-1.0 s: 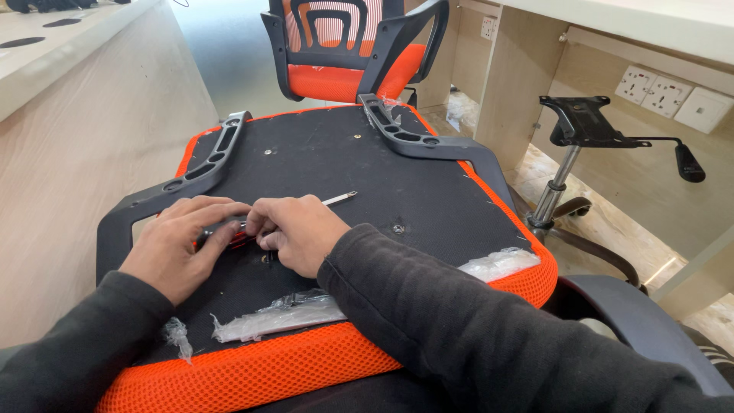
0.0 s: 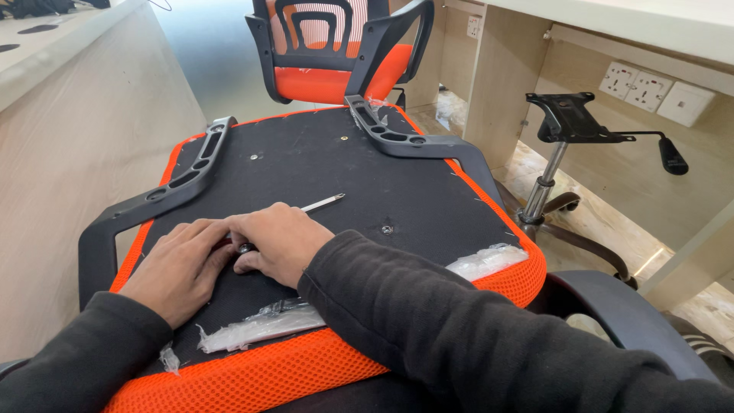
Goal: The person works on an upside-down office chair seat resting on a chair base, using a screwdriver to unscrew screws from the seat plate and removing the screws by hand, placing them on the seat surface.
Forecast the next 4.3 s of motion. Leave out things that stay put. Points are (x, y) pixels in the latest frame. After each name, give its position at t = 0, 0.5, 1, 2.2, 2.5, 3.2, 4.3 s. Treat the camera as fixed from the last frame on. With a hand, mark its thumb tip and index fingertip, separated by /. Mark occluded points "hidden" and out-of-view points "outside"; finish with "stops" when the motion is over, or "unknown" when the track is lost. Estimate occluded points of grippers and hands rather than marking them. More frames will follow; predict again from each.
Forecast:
left hand: (228, 251)/(235, 230) (231, 250)/(241, 217) (230, 251)/(240, 219) (230, 250)/(240, 220) (224, 248)/(237, 218) (218, 239)/(228, 211) (219, 243)/(226, 217)
right hand: (236, 268)/(234, 242) (243, 273)/(245, 252) (245, 269)/(253, 258) stops

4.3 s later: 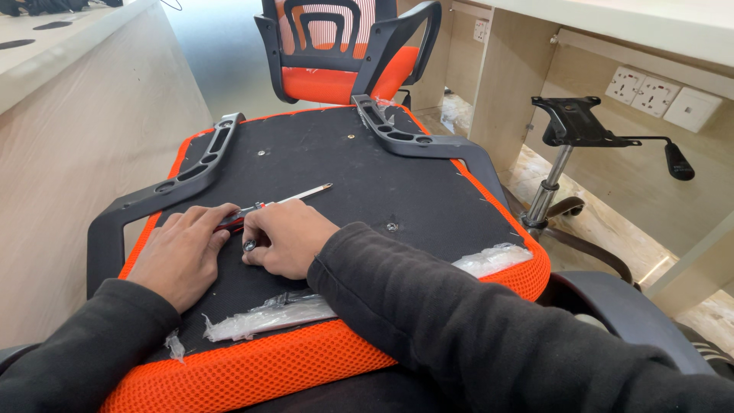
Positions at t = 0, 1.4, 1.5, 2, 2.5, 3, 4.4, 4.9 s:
left hand: (224, 234)/(231, 209) (226, 233)/(231, 207) (225, 233)/(231, 207) (225, 234)/(230, 208) (225, 234)/(230, 208) (225, 234)/(232, 208) (227, 236)/(231, 207) (225, 235)/(225, 193)
right hand: (244, 262)/(254, 250) (245, 262)/(256, 251) (246, 262)/(259, 254) (249, 262)/(258, 248) (245, 270)/(260, 249) (242, 269)/(262, 247) (249, 262)/(273, 251) (249, 267)/(273, 251)

